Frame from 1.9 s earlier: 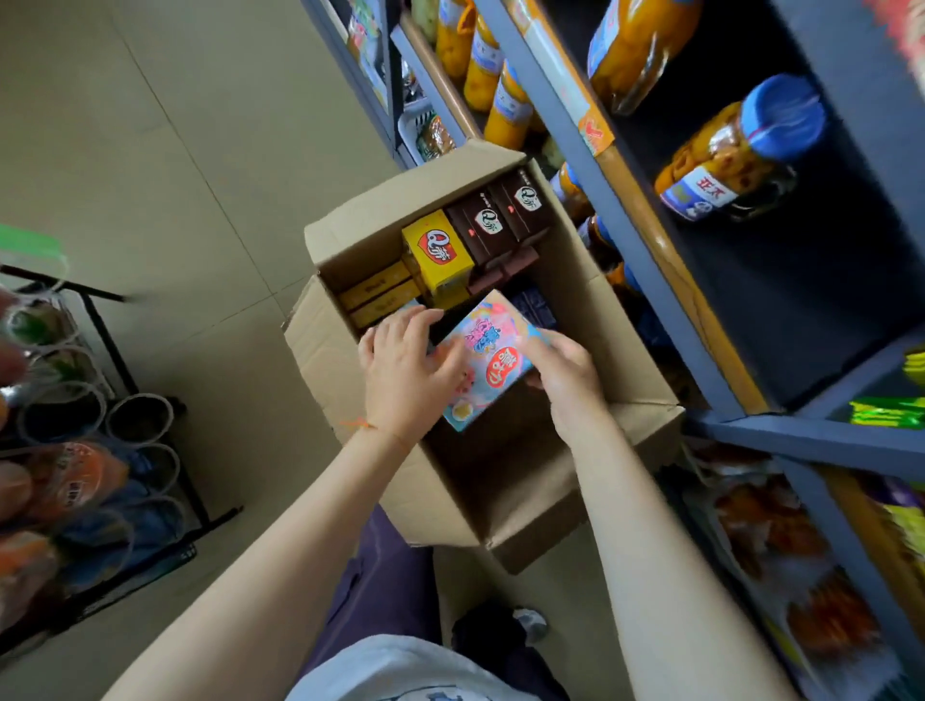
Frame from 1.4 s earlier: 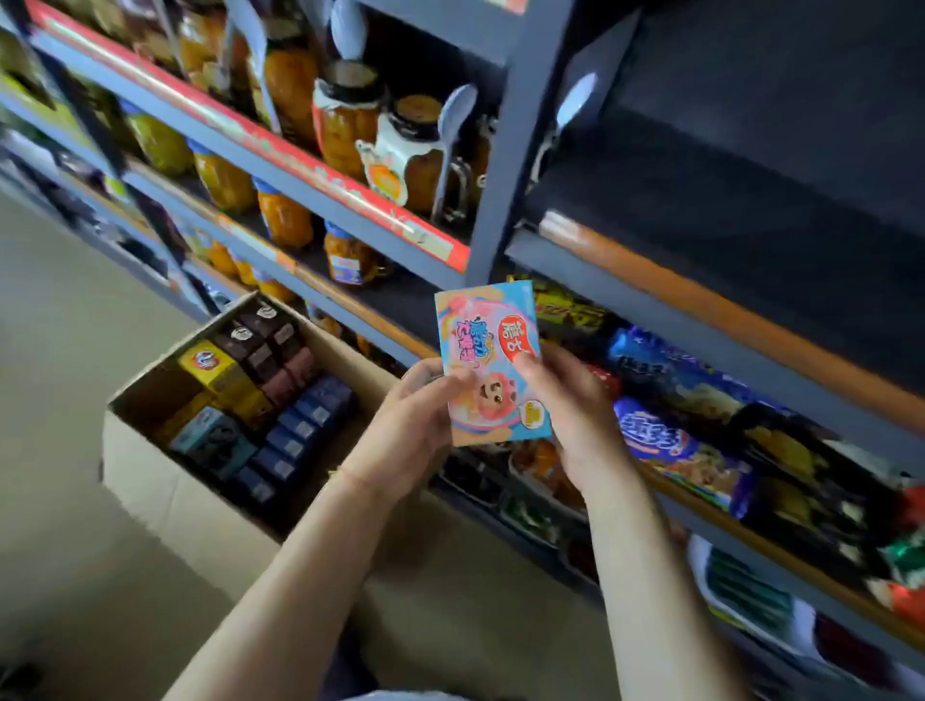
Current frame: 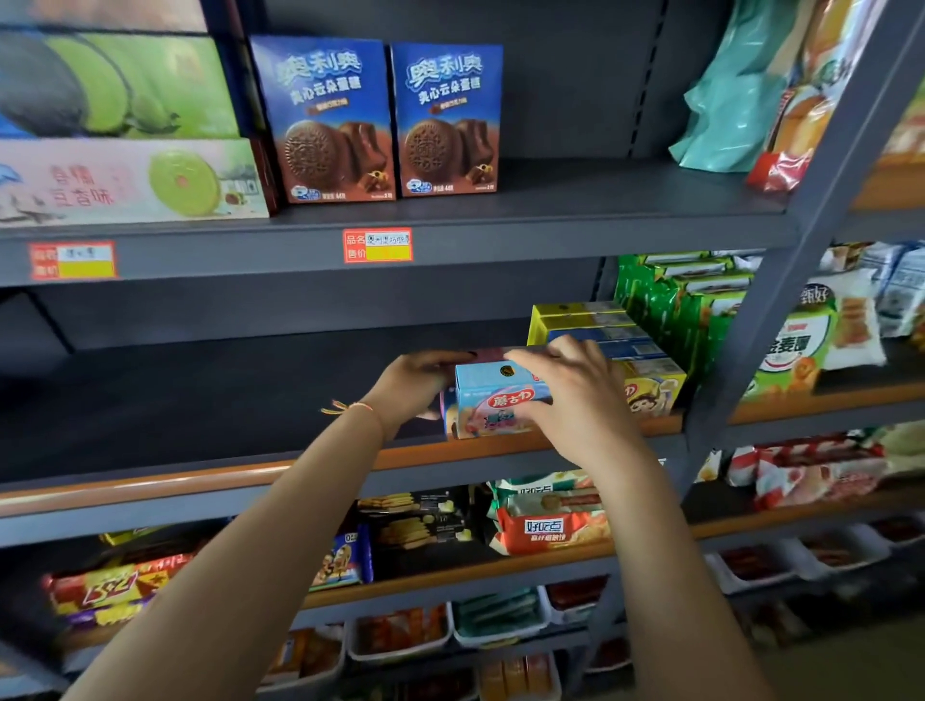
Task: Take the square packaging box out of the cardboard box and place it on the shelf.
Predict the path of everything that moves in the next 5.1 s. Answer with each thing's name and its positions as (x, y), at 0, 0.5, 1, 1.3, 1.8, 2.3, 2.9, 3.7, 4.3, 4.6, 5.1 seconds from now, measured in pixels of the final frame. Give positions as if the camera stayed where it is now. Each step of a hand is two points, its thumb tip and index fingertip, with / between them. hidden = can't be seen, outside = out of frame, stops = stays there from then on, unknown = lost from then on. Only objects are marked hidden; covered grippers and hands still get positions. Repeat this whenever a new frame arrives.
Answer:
light blue chocolate snack box: outside outside outside outside outside outside outside (342, 484) (504, 417) (505, 407) (515, 393)
left hand: (453, 367)/(474, 357) (446, 358)/(466, 345) (361, 362)/(388, 353) (93, 534)/(112, 535) outside outside outside (294, 482)/(285, 472) (458, 429)/(430, 378) (459, 411)/(430, 363) (468, 394)/(439, 354)
right hand: (511, 397)/(510, 342) (505, 411)/(493, 358) (405, 407)/(408, 379) (140, 541)/(139, 541) outside outside outside (367, 480)/(396, 439) (534, 410)/(567, 371) (533, 397)/(564, 360) (550, 380)/(572, 343)

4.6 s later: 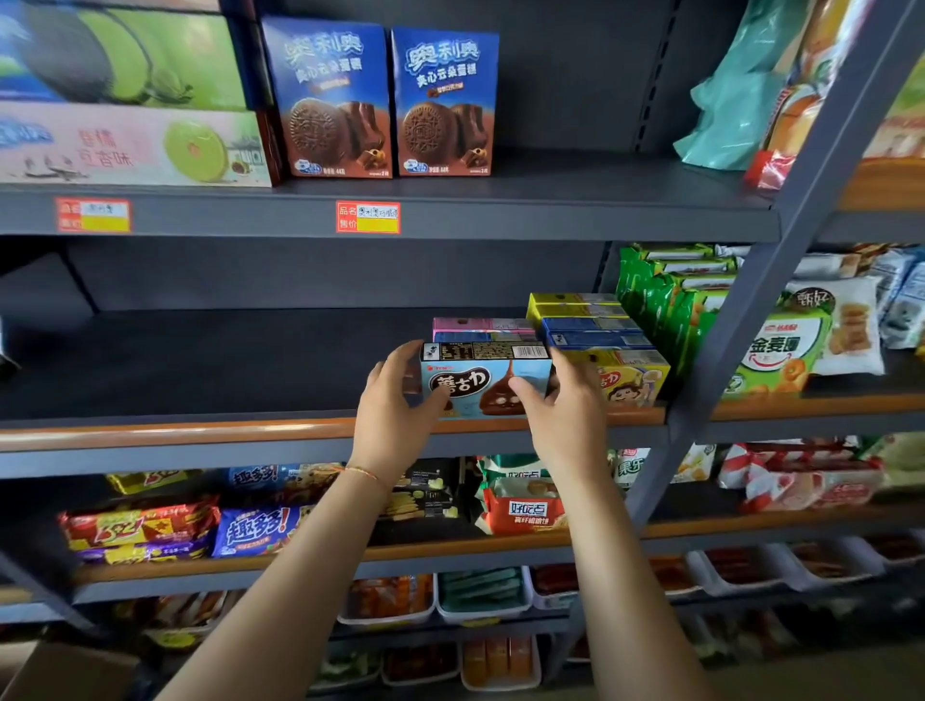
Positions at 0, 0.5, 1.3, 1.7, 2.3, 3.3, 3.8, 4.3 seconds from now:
left hand: (443, 384)/(420, 337) (454, 370)/(430, 330) (459, 385)/(438, 352) (345, 383)/(350, 370) outside outside outside outside
right hand: (514, 375)/(547, 343) (532, 361)/(557, 327) (528, 377)/(544, 348) (426, 376)/(426, 360) outside outside outside outside

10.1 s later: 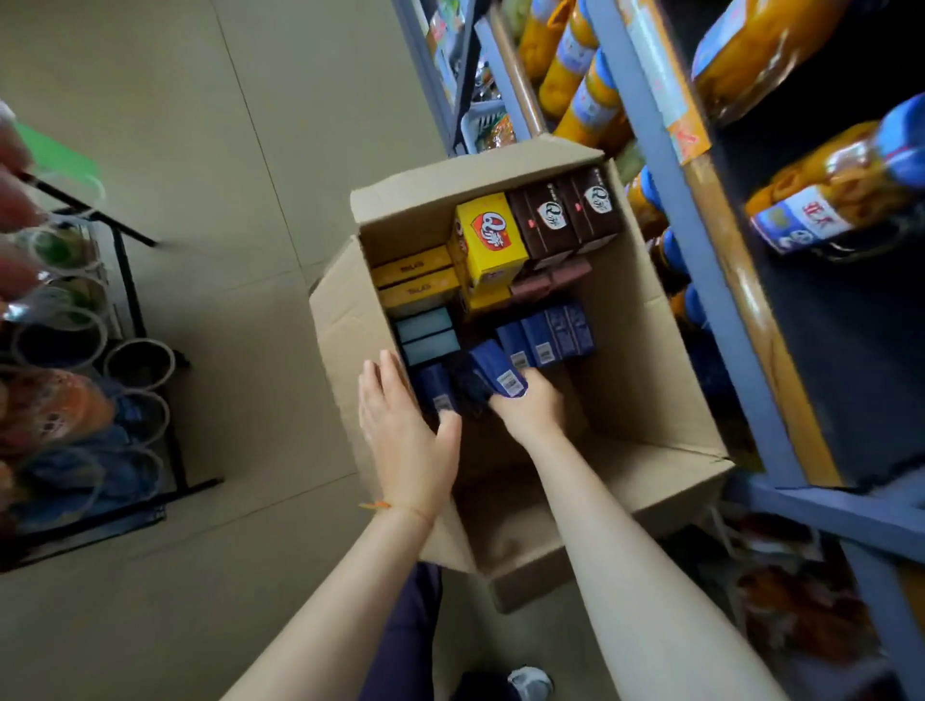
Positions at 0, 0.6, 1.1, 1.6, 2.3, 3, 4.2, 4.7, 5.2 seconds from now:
blue and brown chocolate Oreo box: (437, 390) (437, 390) hidden hidden hidden hidden (433, 386) (494, 393) hidden

